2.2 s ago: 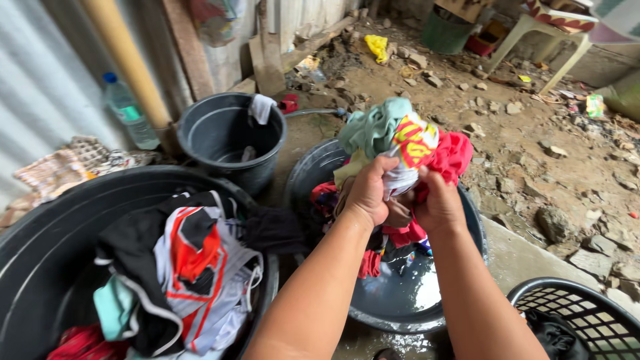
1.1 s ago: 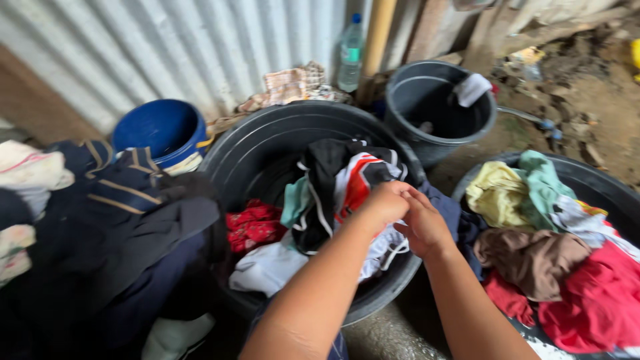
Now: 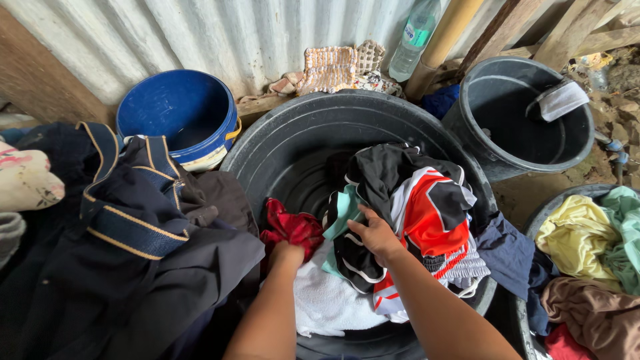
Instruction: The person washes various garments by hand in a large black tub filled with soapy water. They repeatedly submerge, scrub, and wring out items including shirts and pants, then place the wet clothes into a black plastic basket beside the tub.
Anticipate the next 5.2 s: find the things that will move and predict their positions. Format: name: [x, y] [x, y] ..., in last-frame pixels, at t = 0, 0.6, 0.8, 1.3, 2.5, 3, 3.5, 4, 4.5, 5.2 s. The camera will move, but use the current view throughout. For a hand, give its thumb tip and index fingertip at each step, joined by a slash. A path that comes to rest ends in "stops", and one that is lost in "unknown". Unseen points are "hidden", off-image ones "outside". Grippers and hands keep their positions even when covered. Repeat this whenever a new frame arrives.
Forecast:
red floral patterned garment: [292, 230] [360, 209] [405, 238] outside outside outside outside outside outside [571, 349]
left hand: [300, 239]/[286, 236] [355, 172]/[358, 170] [374, 169]/[389, 172] [532, 199]/[532, 193] outside/[604, 349] outside outside outside/[546, 326] outside/[535, 321] outside/[533, 332]
right hand: [348, 222]/[358, 207] [352, 216]/[362, 199] [388, 201]/[367, 199] outside outside outside outside outside outside/[607, 352] outside/[562, 359]

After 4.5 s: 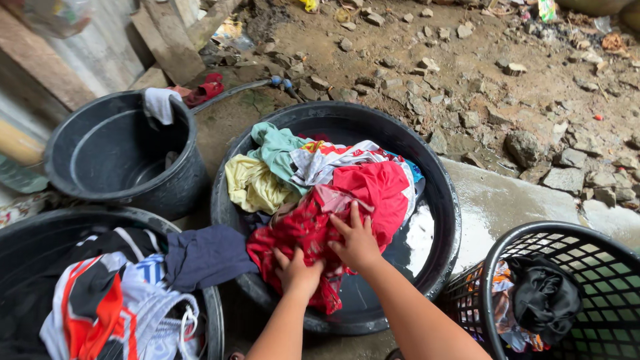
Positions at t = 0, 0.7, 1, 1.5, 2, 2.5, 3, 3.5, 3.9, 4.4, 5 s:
red floral patterned garment: [305, 243] [319, 245] [324, 262] [320, 285] [363, 259] [347, 258] [332, 269] [350, 240] [348, 245] [335, 272] [345, 255]
left hand: [324, 261]/[298, 243] [322, 277]/[315, 245] [318, 290]/[314, 271] [327, 294]/[320, 301] [333, 275]/[335, 261] [296, 215]/[291, 203] [328, 311]/[328, 289] [335, 240]/[337, 217] [293, 198]/[300, 200] [331, 306]/[330, 283] [350, 291]/[318, 241]
right hand: [331, 247]/[331, 218] [342, 244]/[350, 234] [344, 265]/[351, 265] [358, 299]/[360, 297] [387, 212]/[393, 208] [409, 243]/[425, 222] [353, 306]/[353, 291] [368, 199]/[366, 200] [405, 200]/[406, 198] [353, 306]/[351, 292] [354, 226]/[347, 220]

